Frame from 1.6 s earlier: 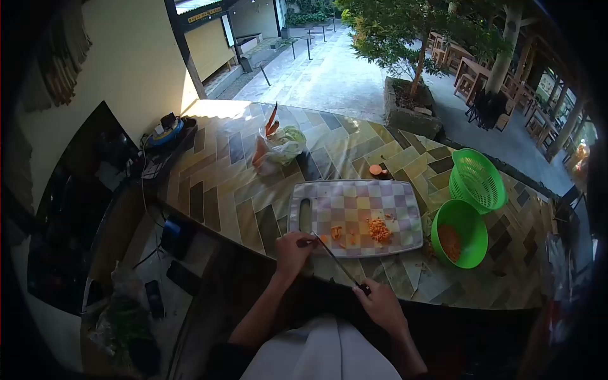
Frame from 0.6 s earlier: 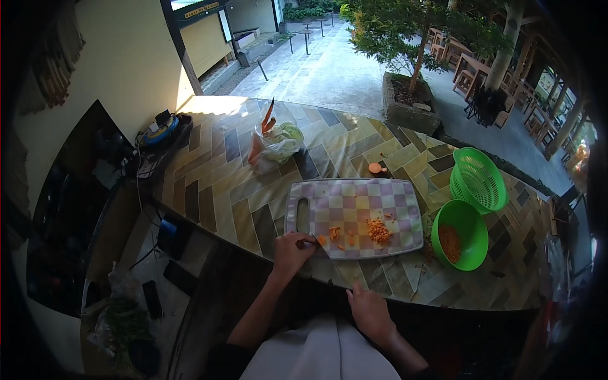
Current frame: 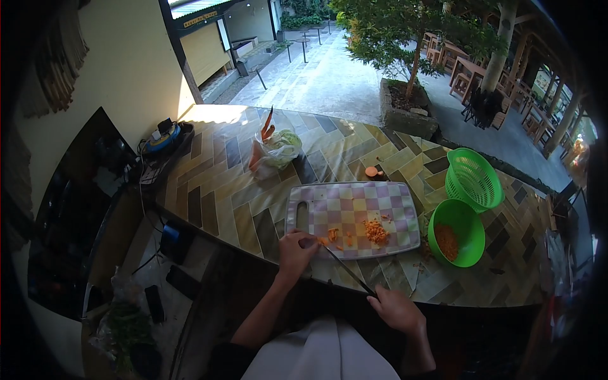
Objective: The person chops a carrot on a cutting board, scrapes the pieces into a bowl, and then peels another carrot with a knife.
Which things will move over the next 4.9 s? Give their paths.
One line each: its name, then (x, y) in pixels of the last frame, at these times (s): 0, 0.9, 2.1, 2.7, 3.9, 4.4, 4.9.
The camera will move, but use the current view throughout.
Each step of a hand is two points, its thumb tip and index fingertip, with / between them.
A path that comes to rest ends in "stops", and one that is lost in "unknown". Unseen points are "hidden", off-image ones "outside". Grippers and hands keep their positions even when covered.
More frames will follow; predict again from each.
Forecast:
black-handled kitchen knife: (352, 274) (356, 271) (365, 265) (354, 266) (343, 268) (370, 258) (374, 267)
bunch of carrot strips: (319, 241) (323, 242) (326, 240) (325, 240) (323, 239) (332, 237) (337, 237)
left hand: (318, 244)/(314, 237) (323, 244)/(322, 240) (327, 245)/(322, 236) (324, 244)/(322, 235) (320, 243)/(320, 237) (334, 247)/(335, 243) (339, 246)/(338, 243)
right hand: (369, 298)/(380, 299) (367, 292)/(376, 295) (377, 286)/(387, 289) (366, 291)/(375, 295) (348, 288)/(357, 289) (375, 286)/(383, 287) (378, 292)/(386, 293)

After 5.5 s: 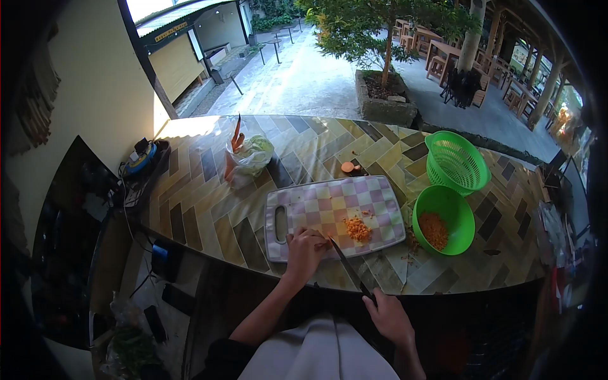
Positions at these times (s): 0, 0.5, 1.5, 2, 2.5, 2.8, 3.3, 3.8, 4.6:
black-handled kitchen knife: (352, 274) (348, 270) (363, 275) (376, 269) (357, 267) (345, 269) (344, 273) (338, 275) (337, 274)
bunch of carrot strips: (325, 242) (325, 241) (320, 243) (320, 243) (311, 241) stops
left hand: (328, 246)/(326, 243) (324, 247)/(325, 244) (326, 253)/(330, 247) (322, 238)/(328, 232) (306, 240)/(318, 236) (307, 243)/(316, 238) stops
right hand: (364, 298)/(374, 300) (358, 294)/(369, 295) (378, 300)/(389, 291) (385, 299)/(399, 294) (362, 300)/(377, 293) (354, 302)/(365, 300) (355, 296)/(367, 295) (346, 302)/(357, 301) (347, 304)/(360, 303)

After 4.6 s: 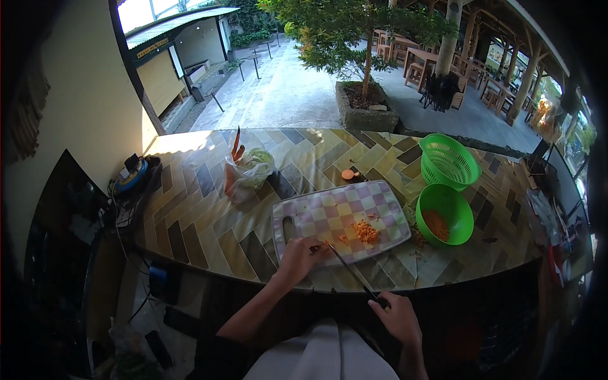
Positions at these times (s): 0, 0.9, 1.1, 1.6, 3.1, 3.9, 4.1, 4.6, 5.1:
black-handled kitchen knife: (355, 276) (364, 278) (364, 280) (366, 283) (376, 271) (374, 272) (369, 271) (362, 270) (359, 270)
bunch of carrot strips: (324, 249) (326, 251) (326, 252) (328, 252) (334, 239) stops
left hand: (322, 251)/(325, 245) (323, 255)/(327, 247) (325, 253)/(327, 245) (327, 254)/(328, 248) (336, 239)/(342, 235) (337, 237)/(339, 236) stops
right hand: (370, 303)/(380, 301) (375, 302)/(384, 300) (377, 305)/(385, 304) (377, 308)/(386, 306) (384, 297)/(390, 301) (386, 293)/(392, 299) (381, 289)/(388, 297) (369, 289)/(379, 297) (366, 291)/(375, 299)

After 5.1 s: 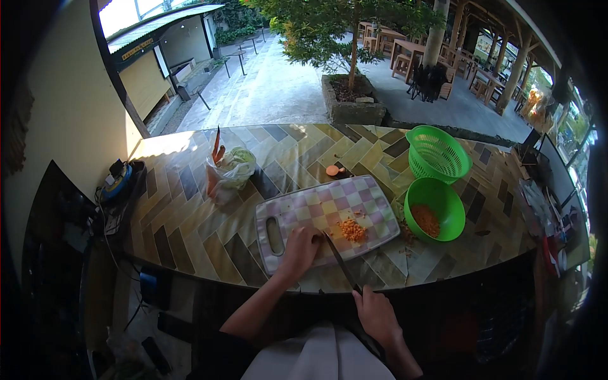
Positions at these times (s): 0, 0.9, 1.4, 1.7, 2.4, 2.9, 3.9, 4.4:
bunch of carrot strips: (321, 237) (310, 253) (310, 251) (314, 247) (323, 243) (321, 242) (317, 245) (308, 254)
left hand: (319, 239)/(321, 235) (311, 231)/(314, 223) (311, 243)/(313, 240) (315, 240)/(317, 236) (319, 241)/(324, 239) (319, 242)/(320, 237) (316, 246)/(319, 240) (300, 249)/(306, 243)
right hand: (354, 293)/(364, 299) (359, 290)/(369, 296) (365, 291)/(374, 296) (368, 291)/(377, 296) (361, 293)/(370, 298) (355, 295)/(366, 300) (353, 283)/(363, 289) (359, 281)/(369, 288)

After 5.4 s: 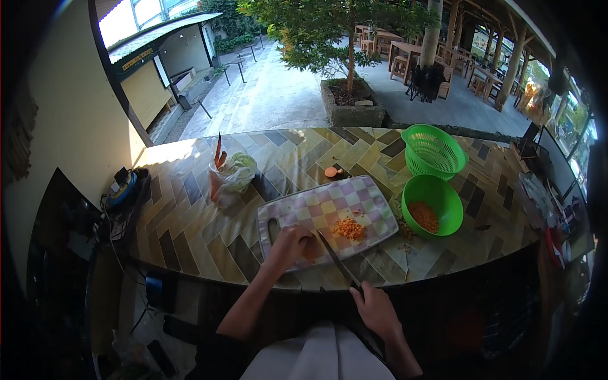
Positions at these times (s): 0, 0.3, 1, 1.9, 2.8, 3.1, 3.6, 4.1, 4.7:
black-handled kitchen knife: (342, 267) (342, 267) (335, 269) (357, 259) (341, 267) (345, 268) stops
bunch of carrot strips: (310, 246) (311, 244) (311, 244) (323, 240) (308, 254) (309, 255) (310, 255) (313, 248) (317, 243)
left hand: (304, 241)/(311, 234) (309, 243)/(314, 235) (306, 241)/(309, 235) (325, 238)/(328, 233) (303, 252)/(308, 248) (310, 254)/(311, 251) (311, 254)/(306, 252) (308, 244)/(312, 240) (315, 241)/(317, 234)
right hand: (352, 289)/(362, 295) (353, 288)/(363, 294) (345, 291)/(356, 297) (363, 281)/(372, 288) (351, 290)/(363, 295) (356, 292)/(367, 296) stops

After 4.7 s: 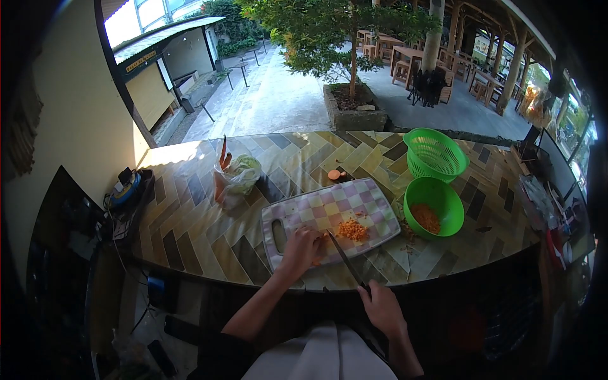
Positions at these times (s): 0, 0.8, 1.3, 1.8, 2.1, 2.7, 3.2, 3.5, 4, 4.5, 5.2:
black-handled kitchen knife: (349, 264) (353, 264) (356, 264) (359, 260) (357, 259) (354, 263) (349, 260) (352, 260) (346, 265) (362, 257) (352, 259)
bunch of carrot strips: (320, 243) (321, 241) (322, 240) (323, 239) (324, 239) (322, 238) (321, 238) (321, 240) (319, 240) (331, 237) hidden
left hand: (318, 241)/(321, 234) (318, 239)/(322, 231) (328, 244)/(324, 239) (323, 243)/(321, 237) (321, 242)/(323, 235) (317, 241)/(321, 236) (316, 241)/(320, 235) (317, 245)/(323, 239) (313, 242)/(317, 237) (330, 237)/(330, 232) (299, 250)/(299, 245)

